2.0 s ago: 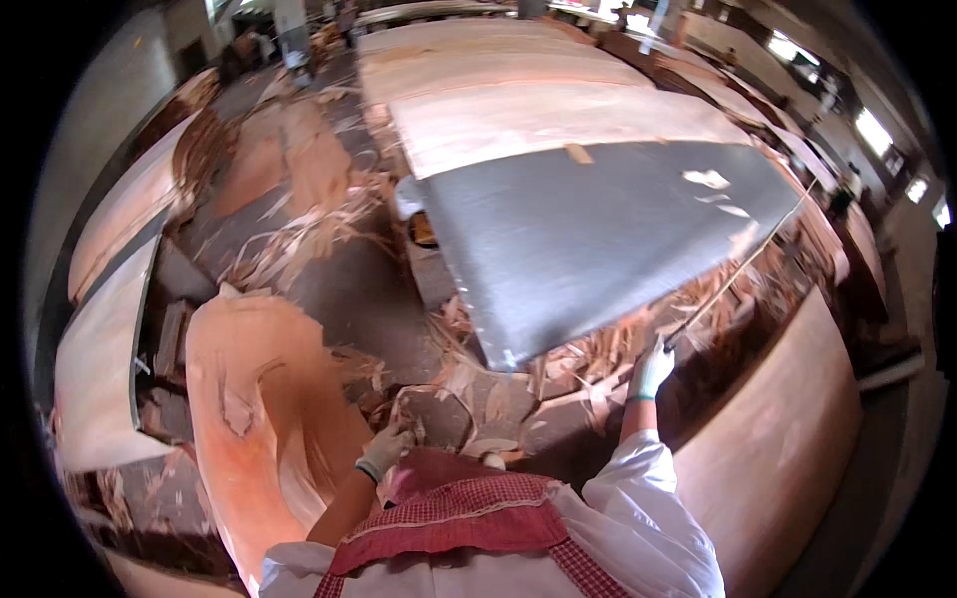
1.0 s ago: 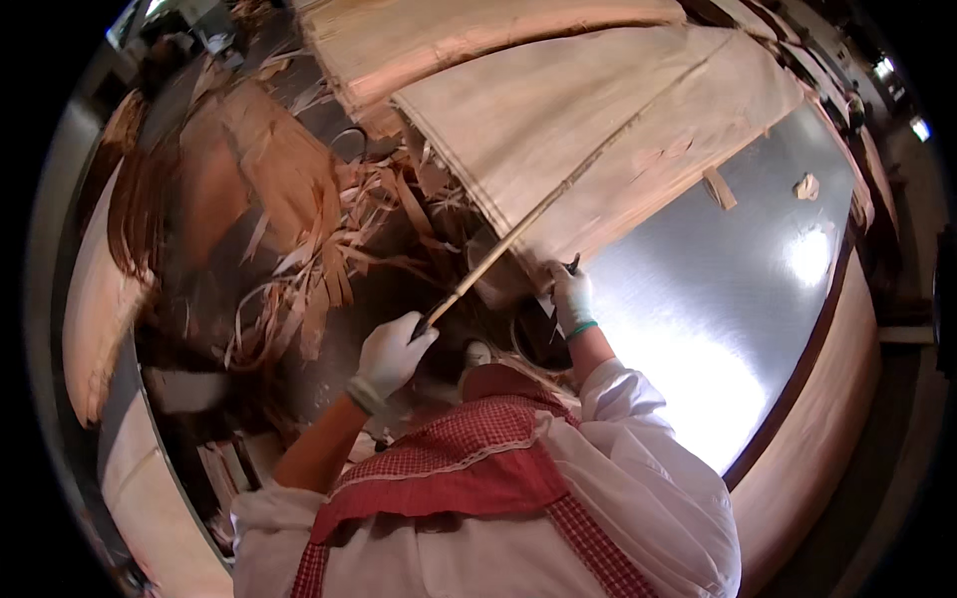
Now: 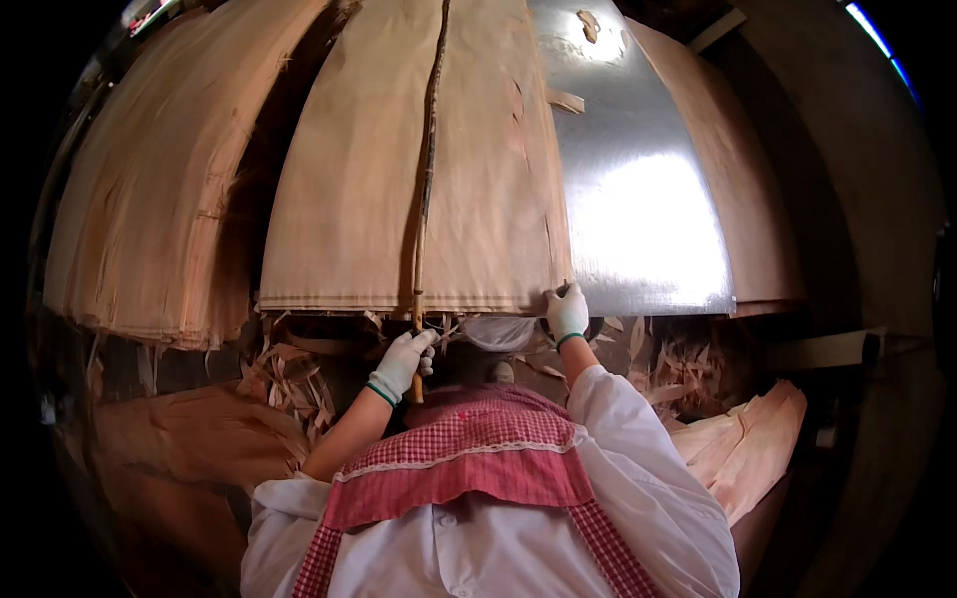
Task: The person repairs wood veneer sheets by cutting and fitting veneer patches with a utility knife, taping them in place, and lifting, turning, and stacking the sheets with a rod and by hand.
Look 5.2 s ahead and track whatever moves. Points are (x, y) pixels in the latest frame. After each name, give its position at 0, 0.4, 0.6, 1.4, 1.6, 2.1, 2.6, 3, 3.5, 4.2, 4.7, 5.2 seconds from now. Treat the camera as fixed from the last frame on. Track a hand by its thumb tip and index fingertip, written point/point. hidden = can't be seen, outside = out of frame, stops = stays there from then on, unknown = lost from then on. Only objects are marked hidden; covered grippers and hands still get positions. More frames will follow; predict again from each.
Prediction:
long thin wooden rod: (429, 164) (430, 166) (423, 169) (403, 327) (403, 327) (405, 326) hidden hidden hidden (651, 346) (680, 348) (704, 350)
small dark utility knife: (562, 289) (564, 291) (566, 282) (286, 225) (254, 211) (319, 263) (330, 276) hidden hidden (666, 227) (674, 304) (700, 404)
large pale veneer sheet with holes: (419, 157) (425, 158) (422, 154) (379, 108) (378, 110) (380, 109) (356, 134) (412, 140) (460, 154) (443, 117) (479, 113) (489, 110)
left hand: (431, 330)/(435, 338) (430, 332)/(435, 342) (425, 330)/(429, 340) (401, 345)/(405, 349) (401, 342)/(403, 343) (402, 337)/(403, 347) (418, 313)/(439, 342) (454, 285)/(488, 295) (269, 338)/(301, 327) (303, 278)/(304, 276) (364, 290)/(351, 283) (516, 297)/(502, 267)
right hand: (544, 293)/(562, 294) (554, 292)/(566, 293) (560, 279)/(570, 281) (276, 232)/(288, 230) (250, 224)/(257, 219) (320, 271)/(328, 270) (335, 288)/(324, 289) (460, 186)/(458, 190) (679, 181)/(675, 195) (660, 228)/(664, 235) (667, 306)/(679, 306) (698, 404)/(703, 400)

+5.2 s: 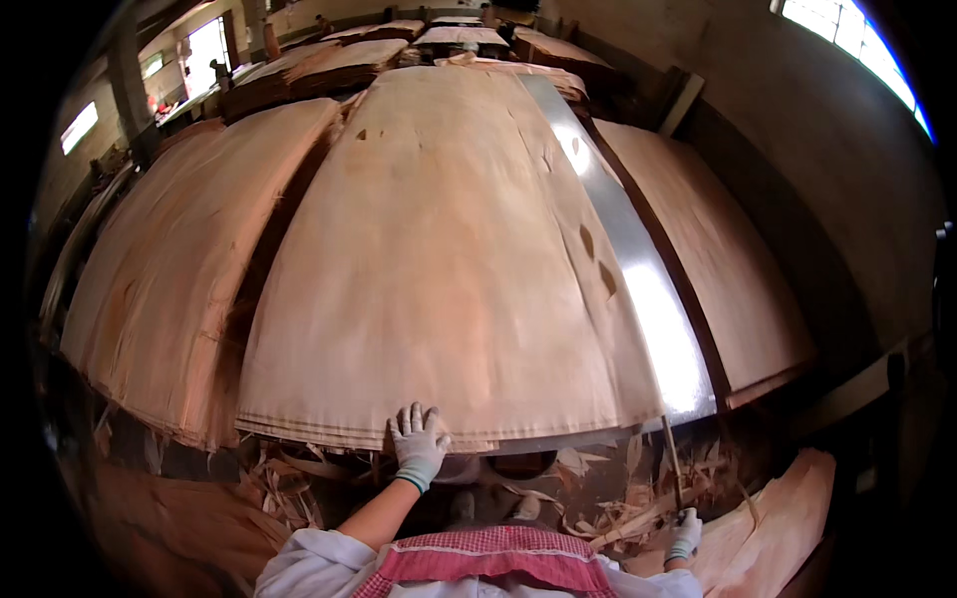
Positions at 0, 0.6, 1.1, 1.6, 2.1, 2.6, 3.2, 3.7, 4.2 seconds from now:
long thin wooden rod: (673, 463) (600, 360) (522, 260) (585, 249) stops
small dark utility knife: (680, 517) (605, 431) (679, 543) (722, 592) (777, 564) (840, 517) (821, 267) (711, 98) hidden
large pale veneer sheet with holes: (434, 254) (527, 261) stops
ragged reddish veneer piece: (763, 531) (763, 531) (763, 531) (767, 561) (813, 536) (841, 419) (749, 224) (699, 152) (684, 165)
left hand: (448, 436)/(434, 409) (515, 420)/(505, 395) (491, 356)/(484, 339) (737, 473)/(735, 470) (788, 522)/(770, 524) (831, 365)/(831, 370) (713, 180)/(694, 172) (668, 178)/(652, 175) (747, 330)/(746, 338)
right hand: (678, 518)/(683, 513) (602, 433)/(598, 423) (679, 539)/(679, 537) (717, 595)/(720, 597) outside (838, 517)/(838, 514) (821, 270)/(821, 265) (709, 99)/(705, 92) unknown

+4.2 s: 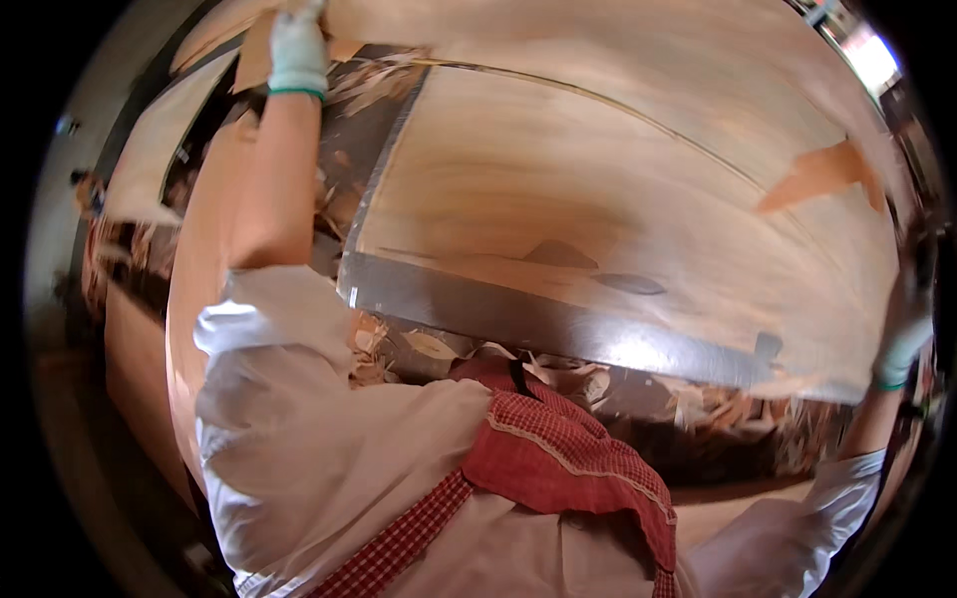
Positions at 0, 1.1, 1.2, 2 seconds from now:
small dark utility knife: hidden (677, 280) (644, 286) (432, 261)
ragged reddish veneer piece: (643, 37) (576, 250) (538, 246) (384, 234)
left hand: (323, 3)/outside (510, 264)/(495, 249) (479, 257)/(459, 234) (382, 257)/(378, 238)

